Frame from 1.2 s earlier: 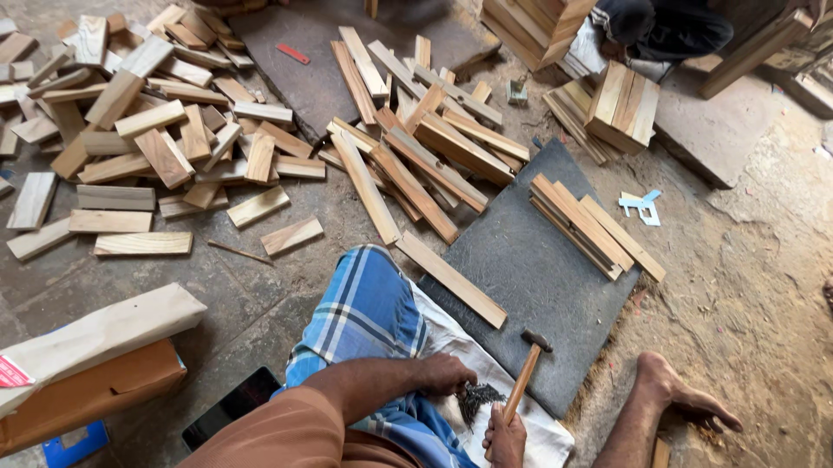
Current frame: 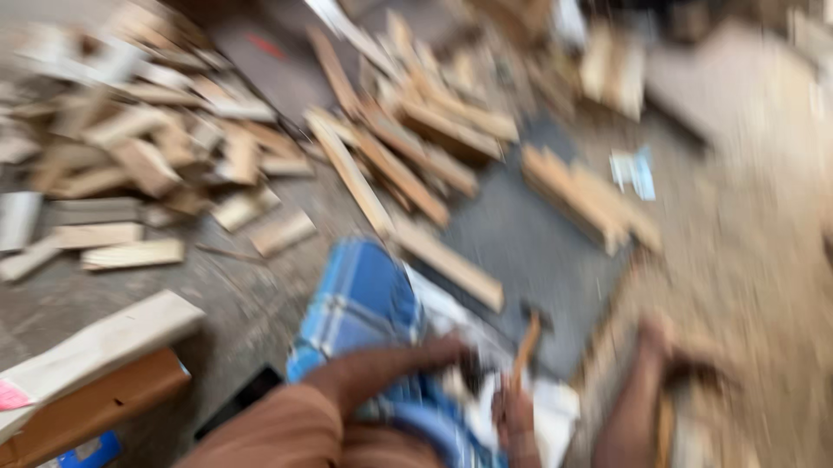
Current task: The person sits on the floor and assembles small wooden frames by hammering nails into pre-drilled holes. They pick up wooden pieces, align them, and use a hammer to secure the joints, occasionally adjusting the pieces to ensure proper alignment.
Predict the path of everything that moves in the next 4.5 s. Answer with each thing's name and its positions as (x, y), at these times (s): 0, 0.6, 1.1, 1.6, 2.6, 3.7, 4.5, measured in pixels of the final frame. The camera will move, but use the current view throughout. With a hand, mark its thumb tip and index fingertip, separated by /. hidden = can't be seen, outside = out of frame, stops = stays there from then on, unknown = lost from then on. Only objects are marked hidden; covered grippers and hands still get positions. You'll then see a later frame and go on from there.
hammer with wooden handle: (525, 351) (526, 345) (516, 320) (514, 309) (541, 387) (558, 345) (570, 381)
pale wooden slat: (446, 264) (430, 243) (427, 240) (425, 239) hidden hidden (520, 265)
reddish wooden slat: (561, 194) (561, 194) (561, 194) (561, 194) (561, 194) (550, 175) (509, 315)
bunch of wooden slats: (586, 198) (586, 198) (586, 198) (586, 198) (586, 198) (573, 178) (540, 303)
left hand: (472, 359)/(483, 359) (498, 280)/(506, 267) (495, 285)/(502, 271) (486, 298)/(496, 257) (460, 266)/(480, 265) (591, 201)/(588, 178) (494, 286)/(495, 271)
right hand: (501, 369)/(503, 387) (508, 368)/(500, 377) (507, 360)/(520, 363) (519, 354)/(530, 357) (512, 428)/(508, 438) (582, 399)/(578, 375) (579, 425)/(579, 413)

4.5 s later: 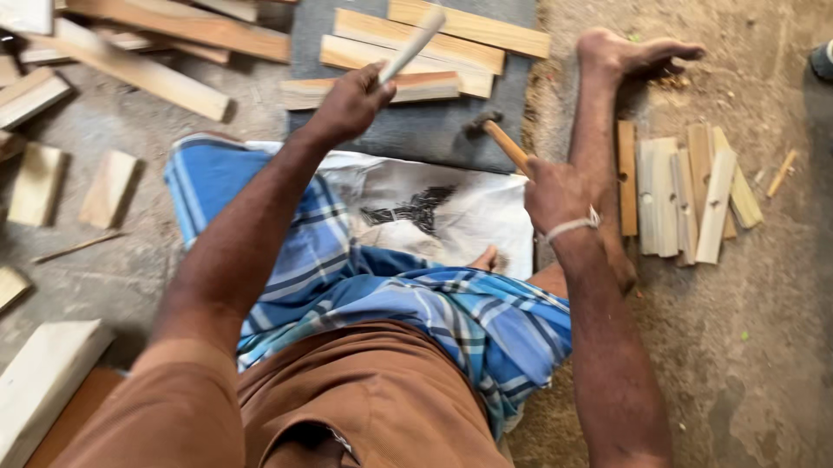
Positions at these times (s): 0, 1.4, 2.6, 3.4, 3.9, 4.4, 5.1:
hammer with wooden handle: (508, 146) (438, 170) (452, 171) (457, 143) (462, 152) (458, 171) (441, 181)
pale wooden slat: (409, 48) hidden hidden hidden hidden hidden outside
reddish wooden slat: (371, 90) (371, 90) (311, 111) (298, 111) (299, 113) (323, 119) (300, 135)
left hand: (389, 90)/(384, 72) (402, 213)/(407, 204) (395, 116)/(395, 104) (381, 119)/(387, 94) (390, 127)/(396, 102) (304, 102)/(303, 89) (385, 225)/(390, 216)
right hand: (530, 181)/(527, 171) (437, 212)/(438, 215) (440, 212)/(440, 219) (456, 205)/(467, 201) (456, 208)/(463, 209) (455, 214)/(454, 226) (440, 220)/(440, 229)

